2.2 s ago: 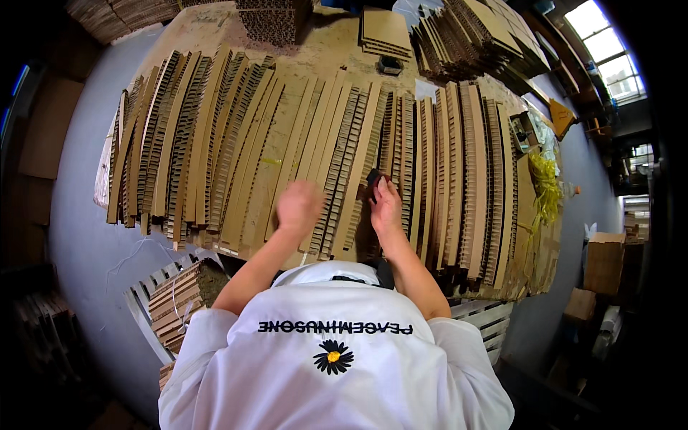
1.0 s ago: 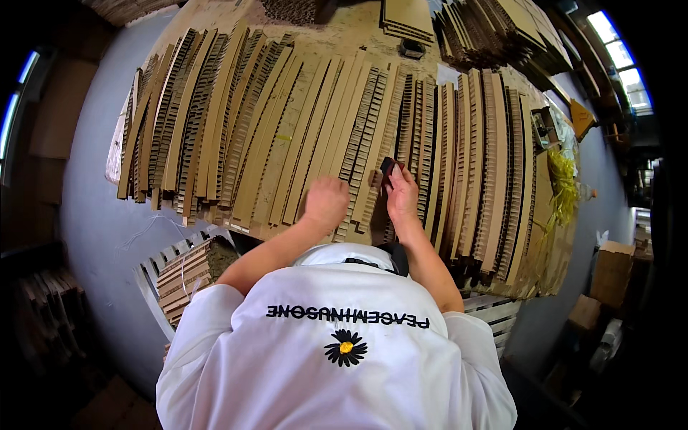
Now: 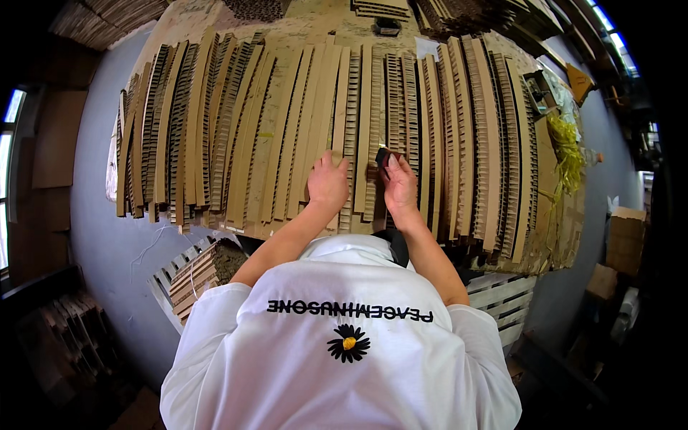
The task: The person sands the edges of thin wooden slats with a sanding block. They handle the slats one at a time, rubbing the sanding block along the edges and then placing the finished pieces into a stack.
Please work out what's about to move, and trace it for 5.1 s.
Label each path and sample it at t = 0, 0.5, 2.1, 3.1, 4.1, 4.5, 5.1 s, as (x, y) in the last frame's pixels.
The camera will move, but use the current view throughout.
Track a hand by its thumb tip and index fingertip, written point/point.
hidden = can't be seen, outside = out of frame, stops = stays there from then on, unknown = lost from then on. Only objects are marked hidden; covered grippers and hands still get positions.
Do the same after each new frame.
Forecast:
small black block with red handle: (383, 157) (379, 154) (380, 150) (398, 146) (421, 154) stops
left hand: (340, 179)/(343, 162) (344, 174)/(340, 162) (359, 192)/(362, 168) (363, 193)/(366, 187) (383, 197)/(389, 189) (387, 201)/(391, 193) (381, 197)/(383, 191)
right hand: (392, 157)/(386, 152) (389, 154)/(384, 151) (390, 148)/(385, 145) (405, 146)/(403, 146) (430, 154)/(428, 148) (429, 155)/(425, 152) (426, 153)/(421, 150)

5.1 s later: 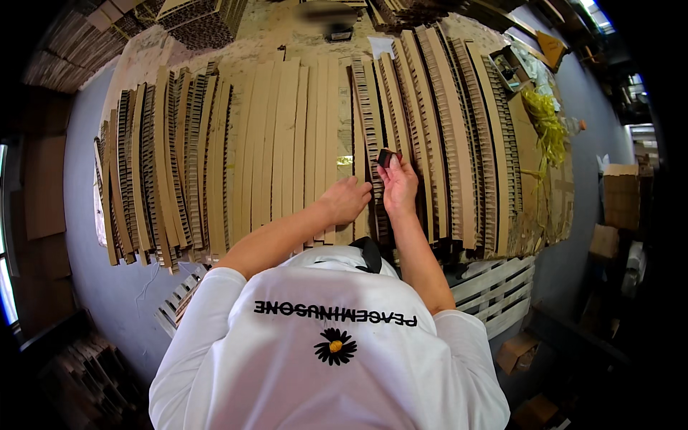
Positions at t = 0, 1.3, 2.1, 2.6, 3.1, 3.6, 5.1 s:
small black block with red handle: (386, 158) (373, 166) (358, 154) (353, 151) (337, 71) (286, 46) (339, 30)
bunch of long cardboard slats: (264, 148) (264, 148) (277, 152) (276, 149) (262, 166) (266, 156) (269, 140)
bunch of long cardboard slats: (300, 147) (300, 147) (300, 147) (295, 153) (283, 168) (288, 155) (301, 137)
bunch of long cardboard slats: hidden (335, 142) (341, 154) (332, 152) (318, 167) (324, 150) (334, 133)
left hand: (358, 207)/(359, 200) (344, 180)/(349, 155) (260, 175)/(236, 159) (266, 173)/(241, 163) (251, 246)/(228, 245) (260, 242)/(235, 243) (251, 182)/(233, 173)
right hand: (395, 157)/(390, 154) (379, 165)/(375, 159) (362, 149)/(360, 144) (358, 145)/(357, 145) (340, 66)/(339, 65) (285, 39)/(285, 39) (341, 29)/(344, 24)

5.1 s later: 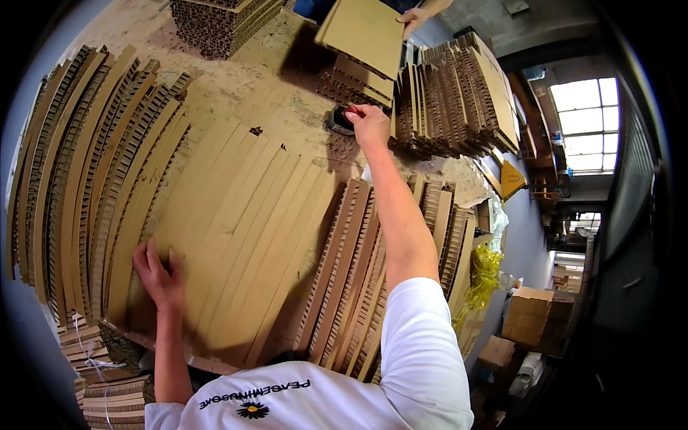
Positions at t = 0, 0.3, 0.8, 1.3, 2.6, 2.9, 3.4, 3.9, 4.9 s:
small black block with red handle: (344, 115) (339, 115) (347, 119) (370, 101) (189, 195) (186, 198) (184, 199) (184, 200) (203, 192)
bunch of long cardboard slats: (204, 210) (204, 212) (204, 214) (209, 222) (187, 239) stops
left hand: (168, 254)/(150, 237) (167, 255)/(150, 240) (170, 255)/(151, 240) (177, 253)/(158, 237) (178, 266)/(157, 249) stops
right hand: (347, 115)/(353, 111) (338, 119)/(343, 115) (349, 120)/(354, 117) (378, 100)/(376, 104) (195, 194)/(183, 190) (192, 197)/(182, 191) (190, 198)/(180, 193) (189, 196)/(180, 193) (213, 188)/(199, 185)

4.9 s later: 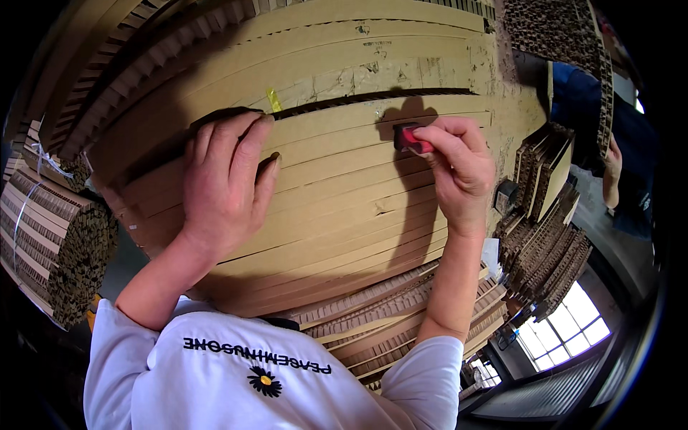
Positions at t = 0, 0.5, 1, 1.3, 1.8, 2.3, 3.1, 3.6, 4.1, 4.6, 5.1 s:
small black block with red handle: (409, 138) (403, 137) (401, 135) (401, 135) (436, 158) (417, 155) (418, 150) (421, 147) (424, 147) (446, 190) (426, 192)
bunch of long cardboard slats: (312, 142) (312, 142) (312, 142) (312, 142) (312, 142) (312, 142) (312, 142) (297, 149) (300, 143) (318, 155) (383, 10)
right hand: (419, 145)/(421, 130) (410, 143)/(412, 129) (408, 140)/(413, 130) (408, 140)/(412, 131) (443, 163)/(450, 150) (425, 160)/(424, 149) (432, 154)/(428, 145) (433, 152)/(429, 143) (430, 149)/(434, 142) (453, 202)/(452, 189) (432, 202)/(430, 188)

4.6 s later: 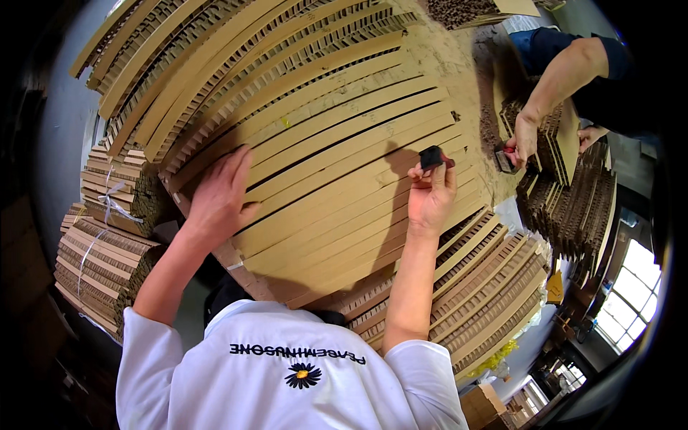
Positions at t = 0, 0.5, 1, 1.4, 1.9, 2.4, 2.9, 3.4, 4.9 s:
small black block with red handle: (431, 158) (416, 165) (417, 161) (400, 151) (397, 145) (394, 145) (393, 145) (409, 152) (425, 139)
bunch of long cardboard slats: (328, 159) (306, 62) (250, 14) hidden hidden hidden hidden hidden hidden
bunch of long cardboard slats: (353, 210) (353, 210) (353, 210) (341, 190) stops
left hand: (250, 204)/(249, 153) (206, 158)/(189, 89) (212, 70)/(208, 44) (306, 198)/(303, 180) (305, 197)/(303, 180) (304, 198)/(302, 181) (311, 199)/(306, 177) (307, 200)/(306, 171) (301, 205)/(316, 168)
right hand: (440, 165)/(436, 156) (423, 170)/(420, 162) (422, 163)/(419, 155) (410, 154)/(408, 145) (404, 148)/(402, 139) (400, 146)/(401, 138) (402, 143)/(402, 138) (416, 156)/(413, 146) (435, 143)/(437, 135)

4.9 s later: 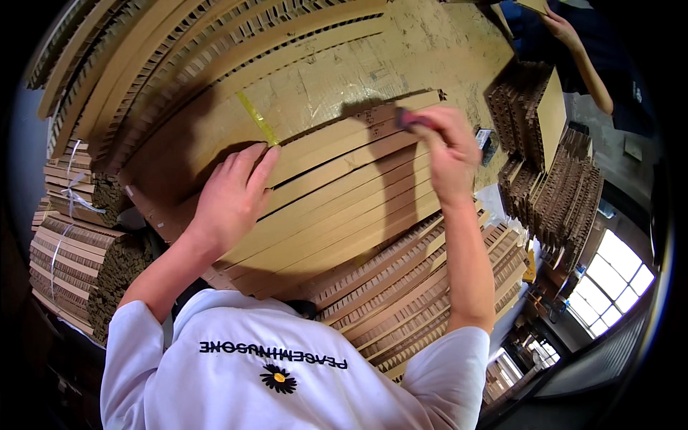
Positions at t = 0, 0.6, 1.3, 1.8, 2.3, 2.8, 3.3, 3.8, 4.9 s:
small black block with red handle: (405, 118) (430, 152) (425, 154) (401, 136) (422, 144) (432, 141) (450, 94) (380, 114) (372, 110)
bunch of long cardboard slats: (306, 170) outside hidden hidden hidden hidden hidden hidden hidden
bunch of long cardboard slats: (335, 228) (335, 228) (344, 207) (314, 191) (319, 186) (319, 186) (320, 164) (299, 165) (295, 161)
long honeycomb cardboard slat: hidden hidden hidden (353, 227) (357, 228) (339, 215) (326, 221) stops
left hand: (260, 192)/(275, 150) (108, 31)/outside (302, 277)/(304, 217) (290, 263)/(295, 206) (314, 275)/(331, 255) (298, 258)/(311, 240) (297, 182)/(296, 140) (281, 130)/(283, 116) (281, 134)/(283, 120)
right hand: (417, 124)/(419, 116) (431, 155)/(433, 149) (430, 155)/(427, 146) (402, 140)/(406, 130) (425, 148)/(428, 139) (435, 144)/(434, 135) (460, 96)/(458, 89) (390, 117)/(386, 108) (380, 112)/(378, 104)

